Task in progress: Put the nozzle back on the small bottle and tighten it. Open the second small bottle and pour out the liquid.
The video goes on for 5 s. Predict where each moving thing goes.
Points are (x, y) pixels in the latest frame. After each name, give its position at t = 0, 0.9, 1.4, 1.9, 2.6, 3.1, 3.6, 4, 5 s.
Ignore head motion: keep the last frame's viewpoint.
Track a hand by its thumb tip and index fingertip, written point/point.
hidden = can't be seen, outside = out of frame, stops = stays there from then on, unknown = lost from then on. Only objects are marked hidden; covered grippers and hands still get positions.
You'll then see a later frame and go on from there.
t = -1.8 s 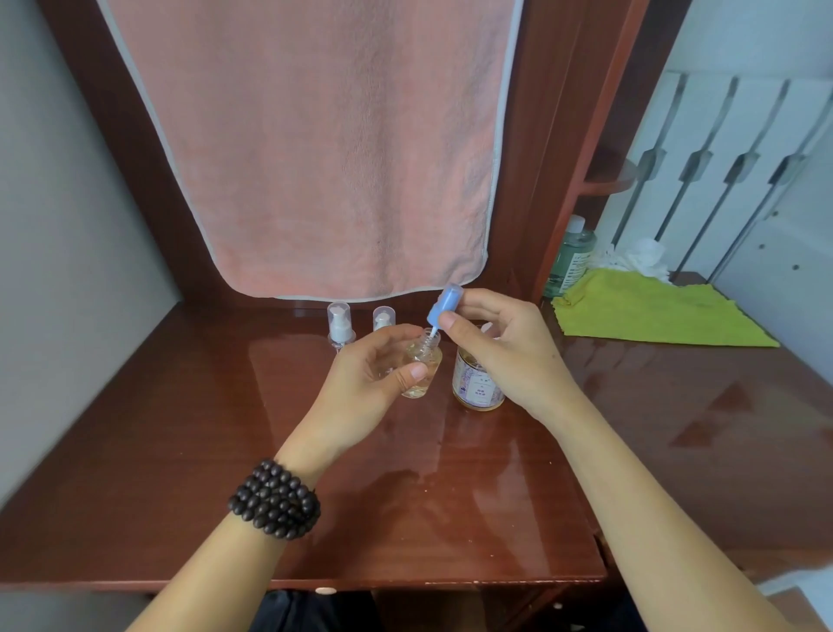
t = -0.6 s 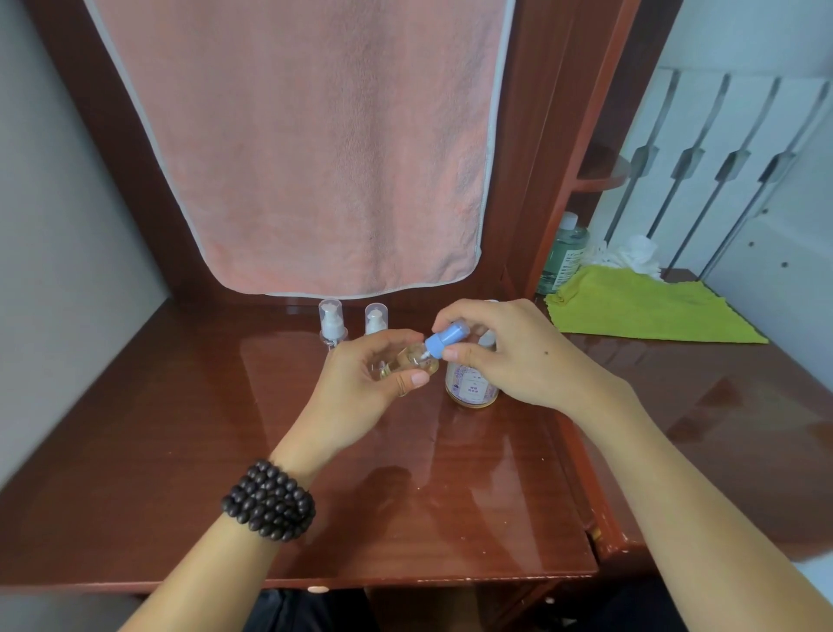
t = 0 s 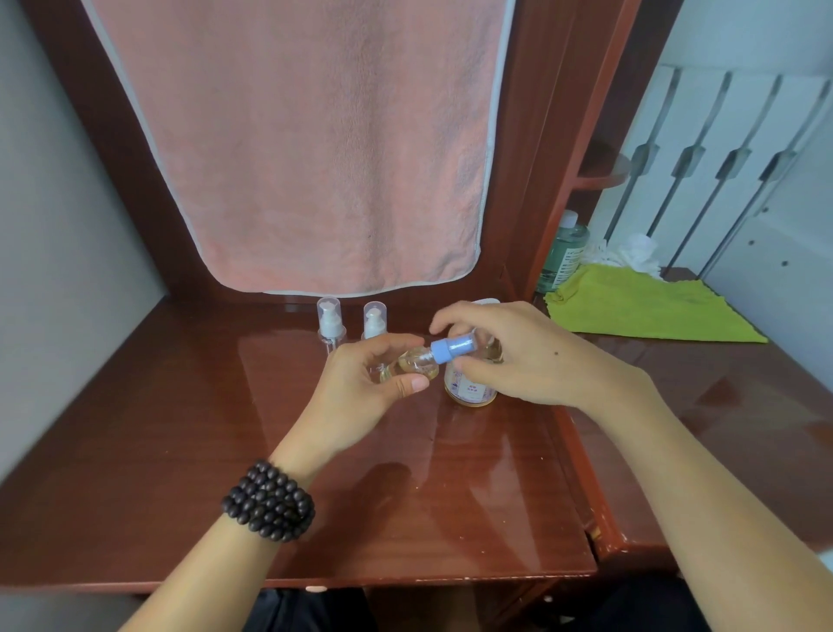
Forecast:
small bottle of yellow liquid: (405, 365) (414, 373) (414, 372) (415, 368) (410, 369) (391, 369) (312, 365) (242, 365) (259, 369)
blue spray nozzle: (452, 348) (457, 349) (456, 355) (454, 351) (453, 344) (432, 343) (329, 332) (237, 332) (250, 338)
small clear plastic bottle: (375, 339) (375, 339) (375, 339) (375, 339) (375, 339) (375, 339) (375, 339) (375, 339) (351, 359)
left hand: (423, 378)/(423, 342) (428, 383)/(434, 350) (435, 385)/(439, 350) (433, 380)/(434, 343) (435, 385)/(433, 344) (418, 385)/(407, 346) (332, 368)/(317, 329) (251, 360)/(241, 338) (246, 317)/(235, 282)
right hand: (455, 361)/(431, 335) (439, 352)/(445, 357) (443, 370)/(446, 354) (452, 364)/(451, 354) (437, 353)/(442, 353) (413, 352)/(419, 352) (332, 346)/(329, 317) (325, 350)/(318, 335) (372, 336)/(367, 308)

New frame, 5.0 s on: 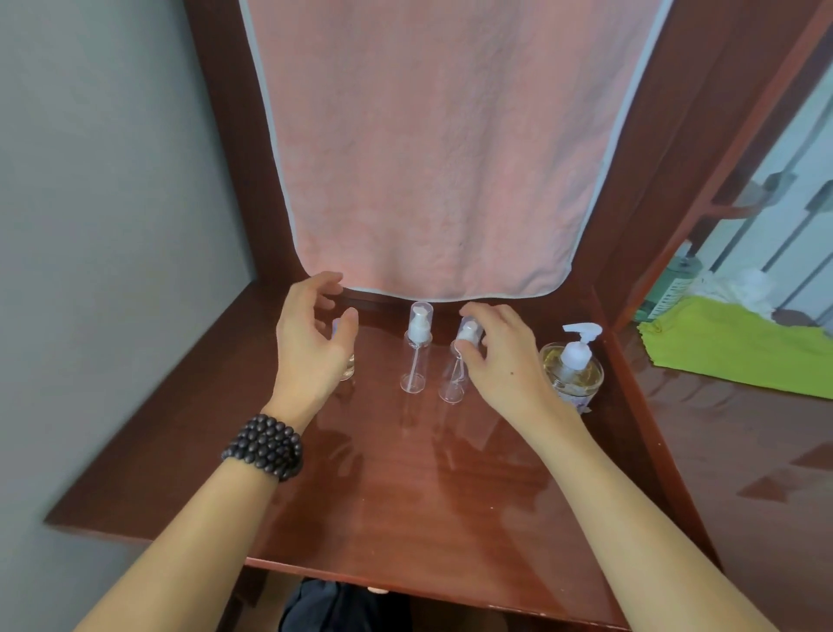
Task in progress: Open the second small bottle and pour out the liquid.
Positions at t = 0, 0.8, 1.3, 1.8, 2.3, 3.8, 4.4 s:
small clear plastic bottle: (457, 371) (512, 380) (462, 372) (465, 389) (472, 401) (503, 379) (507, 381)
white pump nozzle with tube: (467, 336) (544, 356) (467, 318) (476, 334) (487, 347) (560, 372) (568, 375)
clear plastic cap: (471, 326) (563, 337) (540, 383) (506, 470) stops
left hand: (347, 314)/(343, 279) (537, 393)/(529, 356) (475, 361)/(470, 334) (478, 376)/(476, 351) (489, 393)/(490, 369) (525, 402)/(533, 381) (527, 406)/(534, 375)
right hand: (462, 346)/(460, 318) (537, 341)/(556, 333) (541, 379)/(548, 369) (507, 486)/(500, 464) (502, 488)/(497, 437) (554, 398)/(544, 353) (551, 396)/(545, 356)

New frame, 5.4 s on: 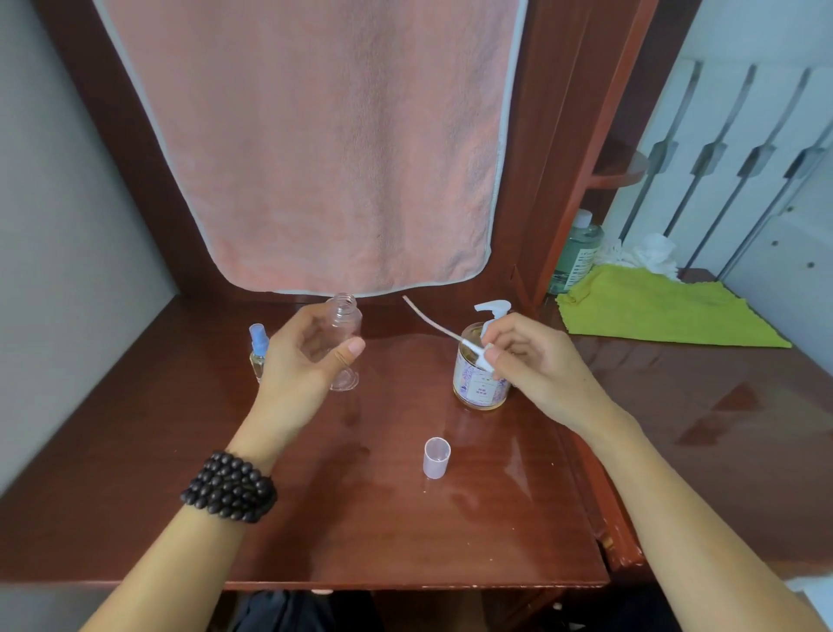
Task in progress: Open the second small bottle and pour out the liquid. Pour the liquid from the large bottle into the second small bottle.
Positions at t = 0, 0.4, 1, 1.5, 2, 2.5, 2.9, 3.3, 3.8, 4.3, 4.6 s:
small clear plastic bottle: (342, 341) (359, 339) (407, 370) (415, 366) (439, 333) (459, 321) stops
white pump nozzle with tube: (484, 358) (472, 419) (472, 446) (476, 458) stops
left hand: (356, 345)/(347, 314) (383, 338)/(367, 307) (425, 373)/(417, 344) (431, 372)/(426, 340) (455, 342)/(447, 315) (470, 330)/(467, 294) (467, 338)/(468, 309) (467, 330)/(466, 294) (471, 331)/(475, 300) (469, 332)/(476, 305) (468, 336)/(475, 309)
right hand: (487, 353)/(484, 349) (470, 424)/(474, 417) (469, 454)/(469, 437) (471, 381)/(471, 388) (520, 324)/(500, 299) (524, 328)/(499, 303) (528, 334)/(495, 311) (528, 330)/(498, 302) (531, 335)/(497, 302) (527, 335)/(494, 304) (528, 338)/(492, 313)

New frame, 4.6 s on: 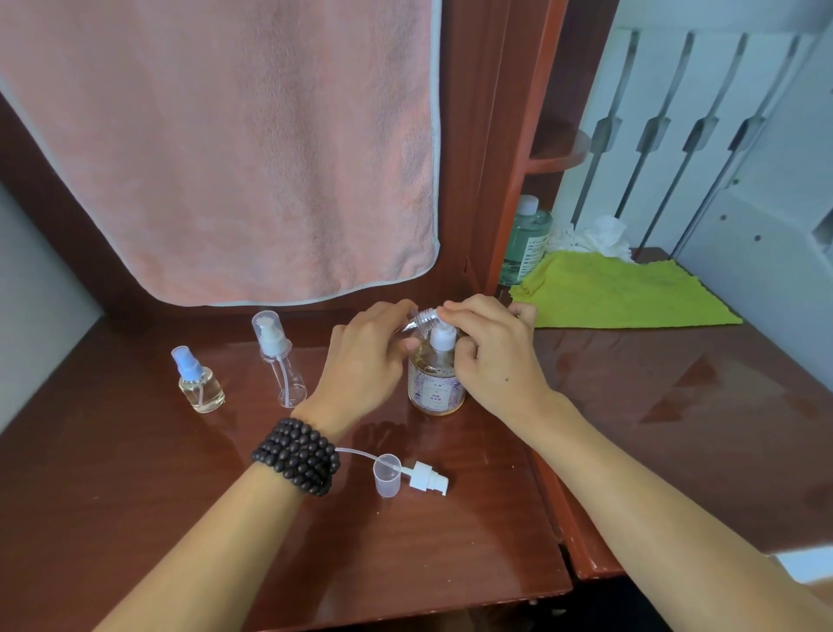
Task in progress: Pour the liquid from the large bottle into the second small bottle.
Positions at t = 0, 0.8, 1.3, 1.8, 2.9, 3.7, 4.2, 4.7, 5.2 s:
right hand: (475, 339)/(437, 315) (475, 340)/(440, 308) (474, 338)/(436, 312) (468, 339)/(437, 313) (457, 339)/(436, 317) (442, 329)/(434, 313) (436, 334)/(432, 319) stops

